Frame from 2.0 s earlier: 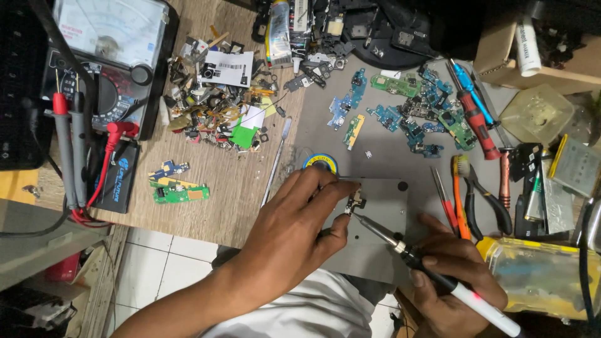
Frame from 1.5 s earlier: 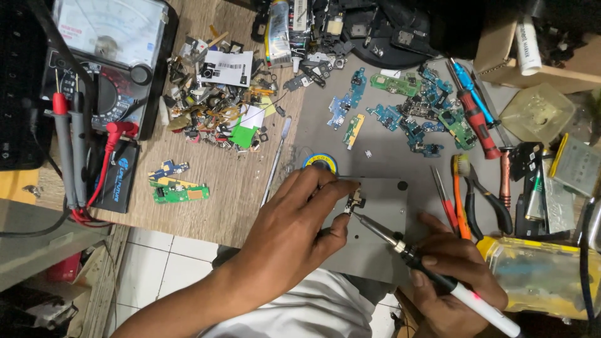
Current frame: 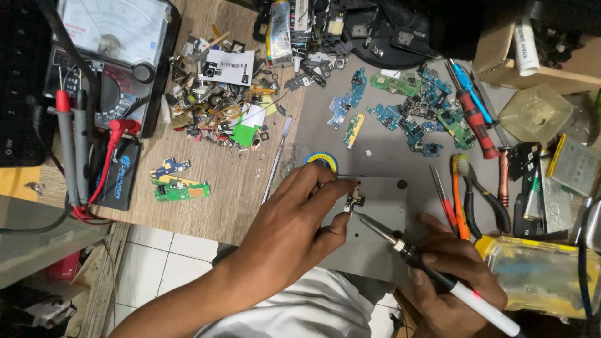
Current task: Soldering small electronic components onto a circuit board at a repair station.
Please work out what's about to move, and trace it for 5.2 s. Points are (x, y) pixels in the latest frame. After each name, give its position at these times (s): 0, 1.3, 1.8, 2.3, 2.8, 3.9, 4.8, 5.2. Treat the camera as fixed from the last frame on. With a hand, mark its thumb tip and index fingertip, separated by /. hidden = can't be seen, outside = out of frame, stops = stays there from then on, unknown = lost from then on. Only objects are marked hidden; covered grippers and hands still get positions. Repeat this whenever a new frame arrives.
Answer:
left hand: (340, 215)/(354, 184) (348, 217)/(353, 183) (345, 217)/(351, 184) (345, 217)/(352, 185) (347, 217)/(352, 182) (349, 217)/(349, 183) (354, 222)/(354, 183) (355, 221)/(349, 187)
right hand: (417, 265)/(427, 257) (432, 268)/(440, 255) (420, 267)/(430, 255) (418, 268)/(426, 257) (418, 266)/(423, 258) (426, 268)/(430, 255) (427, 273)/(436, 255) (422, 269)/(434, 254)

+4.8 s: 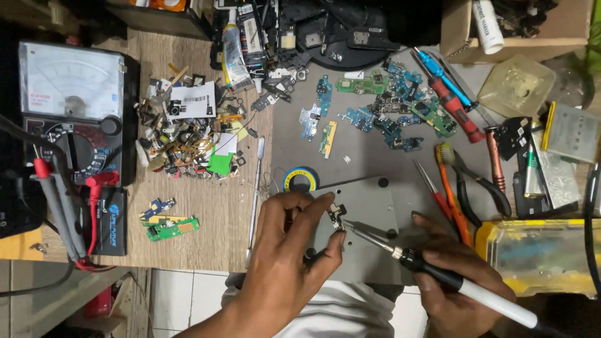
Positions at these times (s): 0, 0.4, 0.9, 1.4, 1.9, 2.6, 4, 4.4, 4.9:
soldering iron with white and black handle: (439, 273) (437, 274) (436, 274) (435, 274) (434, 274) (433, 277) (442, 278) (450, 273) (452, 270)
left hand: (338, 234)/(328, 196) (339, 233)/(326, 200) (336, 235)/(327, 204) (337, 234)/(327, 204) (334, 237)/(326, 203) (320, 222)/(327, 197) (319, 231)/(333, 204) (324, 236)/(332, 200) (325, 227)/(336, 202)
right hand: (421, 274)/(429, 254) (418, 269)/(426, 253) (418, 267)/(425, 253) (415, 270)/(423, 254) (416, 272)/(421, 254) (408, 272)/(420, 255) (424, 279)/(426, 254) (439, 275)/(444, 256) (447, 275)/(449, 255)

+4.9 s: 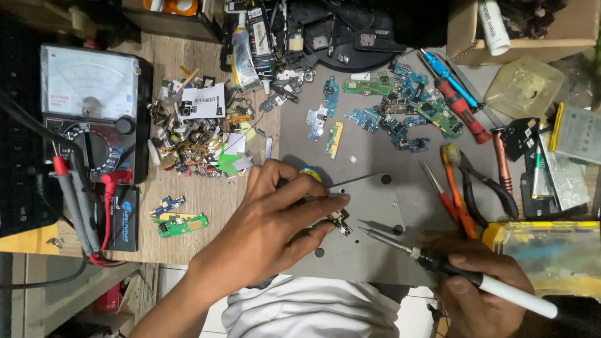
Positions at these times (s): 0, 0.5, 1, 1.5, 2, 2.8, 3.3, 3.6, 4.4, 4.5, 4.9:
soldering iron with white and black handle: (458, 270) (457, 267) (451, 264) (446, 265) stops
left hand: (332, 226)/(344, 201) (340, 224)/(354, 209) stops
right hand: (454, 275)/(456, 255) (454, 273)/(456, 256) (444, 268)/(447, 251) (438, 271)/(441, 253) (434, 268)/(438, 251) stops

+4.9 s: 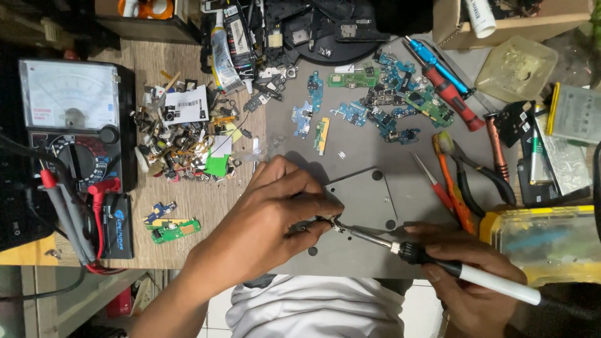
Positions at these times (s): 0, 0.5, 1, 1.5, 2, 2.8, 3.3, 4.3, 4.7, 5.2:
soldering iron with white and black handle: (439, 263) (439, 263) (441, 266) (443, 269) (591, 280) outside outside outside stops
right hand: (426, 262)/(429, 246) (424, 263)/(429, 246) (422, 273)/(439, 255) (430, 284)/(442, 268) (576, 271)/(594, 256) outside outside outside stops

